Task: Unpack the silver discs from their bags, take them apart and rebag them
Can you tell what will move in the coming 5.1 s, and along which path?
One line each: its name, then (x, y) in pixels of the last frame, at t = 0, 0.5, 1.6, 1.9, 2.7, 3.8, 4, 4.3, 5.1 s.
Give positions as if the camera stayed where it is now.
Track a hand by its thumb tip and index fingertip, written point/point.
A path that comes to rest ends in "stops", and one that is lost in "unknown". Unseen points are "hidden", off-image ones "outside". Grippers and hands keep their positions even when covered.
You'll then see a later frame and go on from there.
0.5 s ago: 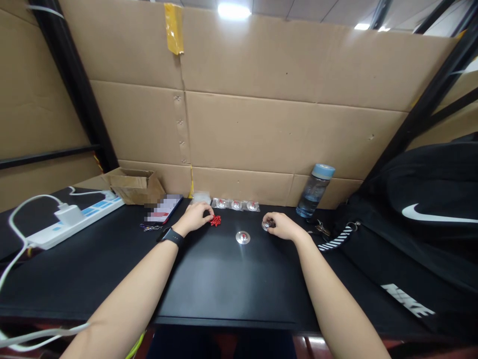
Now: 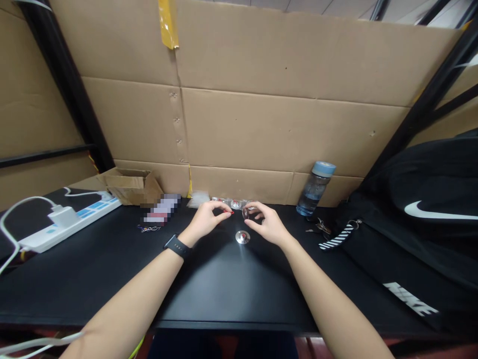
silver disc: (242, 237) (242, 237) (240, 236) (239, 238) (240, 217) (249, 211) (254, 210) (258, 207) (261, 225)
silver disc: (245, 212) (236, 213) (229, 226) (230, 222) (237, 217) (248, 211) (252, 210) (257, 206) (260, 226)
small red peg: (231, 211) (234, 212) (230, 222) (228, 219) (234, 216) (244, 211) (249, 211) hidden hidden
clear plastic bag: hidden hidden hidden hidden hidden hidden hidden (218, 200) (249, 237)
left hand: (231, 214)/(231, 212) (237, 213)/(237, 215) (233, 224)/(233, 226) (231, 219)/(230, 223) (237, 217)/(238, 219) (198, 211)/(200, 209) (193, 201)/(195, 201) (214, 201)/(217, 201) (246, 247)/(254, 242)
right hand: (249, 222)/(246, 209) (237, 223)/(240, 212) (241, 237)/(242, 233) (244, 239)/(242, 238) (242, 216)/(243, 217) (249, 220)/(250, 206) (252, 217)/(253, 204) (257, 212)/(259, 201) (261, 236)/(256, 225)

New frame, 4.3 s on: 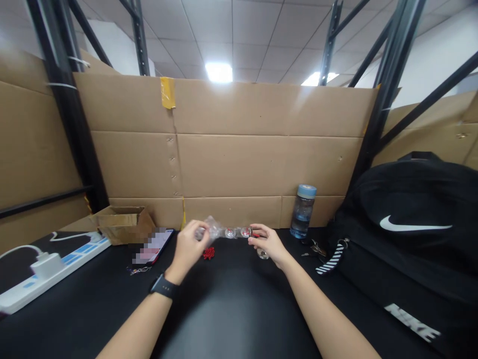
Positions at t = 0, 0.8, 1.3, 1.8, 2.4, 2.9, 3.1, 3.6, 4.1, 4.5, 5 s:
silver disc: (250, 233) (254, 253) (253, 265) (245, 264) (240, 258) (235, 253) (234, 254) (232, 255) (233, 254) (232, 250) (263, 232)
silver disc: (249, 233) (254, 254) (255, 266) (248, 265) hidden hidden hidden hidden hidden hidden hidden
clear plastic bag: (210, 230) (239, 267) (232, 260) (227, 260) (233, 262) (232, 258) (235, 248) (231, 255) (231, 254) (230, 250) (262, 233)
left hand: (206, 232)/(209, 232) (241, 280)/(249, 273) (244, 293)/(254, 277) (243, 297)/(253, 277) (235, 283)/(244, 276) (229, 257)/(233, 256) (230, 252)/(231, 254) (228, 259)/(232, 253) (225, 255)/(232, 247) (226, 251)/(227, 239) (217, 244)/(221, 234)
right hand: (249, 239)/(251, 227) (256, 265)/(249, 253) (259, 276)/(258, 268) (256, 270)/(249, 261) (245, 252)/(241, 242) (248, 260)/(246, 255) (247, 253)/(248, 255) (244, 255)/(242, 251) (244, 250)/(238, 245) (242, 251)/(238, 239) (272, 232)/(272, 227)

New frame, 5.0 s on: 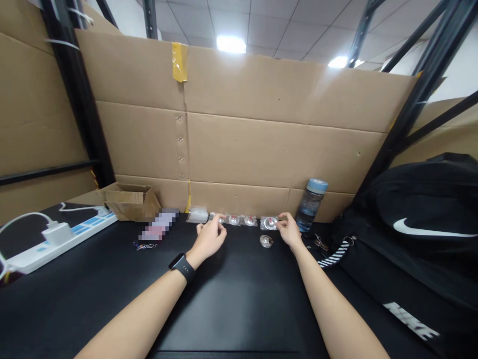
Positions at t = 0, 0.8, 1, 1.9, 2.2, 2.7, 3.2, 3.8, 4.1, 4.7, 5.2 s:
silver disc: (266, 240) (266, 240) (265, 238) (240, 231) (237, 233) (235, 234) (236, 232) (242, 239) (242, 254) stops
small red peg: hidden hidden (218, 237) (232, 229) (234, 233) hidden hidden (241, 241) (244, 250) stops
silver disc: hidden hidden hidden hidden hidden hidden hidden hidden hidden (264, 238) (238, 233)
small red peg: hidden hidden hidden hidden hidden hidden hidden hidden hidden (219, 235) (234, 233)
left hand: (223, 229)/(226, 220) (217, 238)/(217, 236) (219, 241)/(219, 240) (234, 232)/(234, 230) (237, 234)/(237, 235) (231, 234)/(235, 235) (235, 233)/(235, 234) (236, 241)/(240, 232) (212, 234)/(211, 232) (219, 237)/(217, 237) (234, 233)/(236, 235)
right hand: (276, 223)/(277, 218) (266, 231)/(263, 225) (266, 248)/(262, 234) (242, 239)/(242, 223) (237, 243)/(239, 225) (234, 244)/(237, 230) (240, 233)/(238, 236) (244, 239)/(244, 243) (247, 249)/(249, 250) (266, 245)/(261, 237) (237, 242)/(238, 228)

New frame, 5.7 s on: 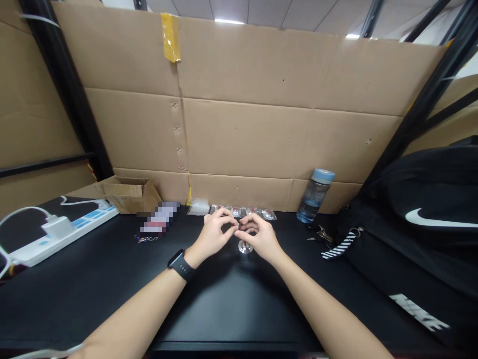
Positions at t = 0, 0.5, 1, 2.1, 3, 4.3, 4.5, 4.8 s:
right hand: (236, 235)/(243, 226) (241, 227)/(241, 232) (240, 231)/(240, 231) (247, 235)/(241, 237) (238, 230)/(236, 216) (237, 232)/(237, 217) (238, 231)/(236, 220) (239, 227)/(234, 235)

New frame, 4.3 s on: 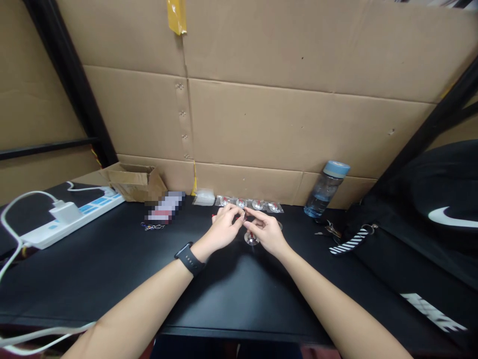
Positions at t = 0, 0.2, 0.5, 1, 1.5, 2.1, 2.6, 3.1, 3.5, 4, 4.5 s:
silver disc: (252, 238) (252, 238) (252, 238) (252, 238) (252, 238) (252, 238) (252, 238) (251, 234) (248, 221) (251, 217) (260, 211)
small red peg: (252, 235) (252, 235) (252, 235) (252, 235) (252, 235) (252, 235) (253, 234) (254, 232) (251, 221) (254, 217) (264, 212)
silver disc: (245, 214) (244, 215) (245, 216) (245, 212) (245, 215) (247, 218) (242, 226) (241, 224) (244, 221) (249, 217) (258, 211)
small red peg: hidden hidden hidden hidden hidden (246, 219) (245, 225) (239, 219) (241, 218) (244, 215) (253, 211)
left hand: (244, 217)/(244, 219) (242, 217)/(244, 217) (242, 217)/(244, 217) (243, 217)/(247, 214) (243, 216)/(243, 217) (241, 214)/(243, 211) (247, 228)/(247, 227) (239, 221)/(238, 224) (242, 216)/(241, 217) (231, 209)/(230, 212) (202, 206)/(204, 204)
right hand: (245, 224)/(244, 209) (246, 223)/(243, 211) (247, 219)/(241, 226) (248, 221)/(246, 208) (248, 220)/(243, 214) (251, 219)/(249, 221) (252, 223)/(249, 224) (253, 232)/(253, 235) (250, 220)/(251, 221) (253, 215)/(250, 208) (257, 219)/(257, 205)

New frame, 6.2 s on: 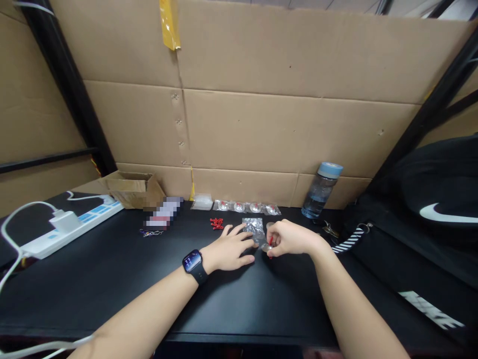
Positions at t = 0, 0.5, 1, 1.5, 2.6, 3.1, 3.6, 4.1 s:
silver disc: (267, 244) (260, 243) (255, 236) (251, 231) (250, 230) (249, 230) (259, 217) (267, 207)
clear plastic bag: (254, 231) (252, 234) (257, 241) (255, 237) (251, 230) (249, 231) (259, 217) (267, 207)
left hand: (254, 260)/(259, 249) (253, 269)/(264, 255) (249, 265)/(262, 254) (247, 240)/(249, 235) (245, 238)/(248, 228) (239, 230)/(242, 218) (233, 219)/(234, 209) (215, 210)/(218, 208)
right hand: (271, 256)/(271, 248) (268, 248)/(265, 244) (257, 233)/(253, 224) (263, 233)/(260, 228) (258, 234)/(248, 228) (257, 231)/(253, 216) unknown

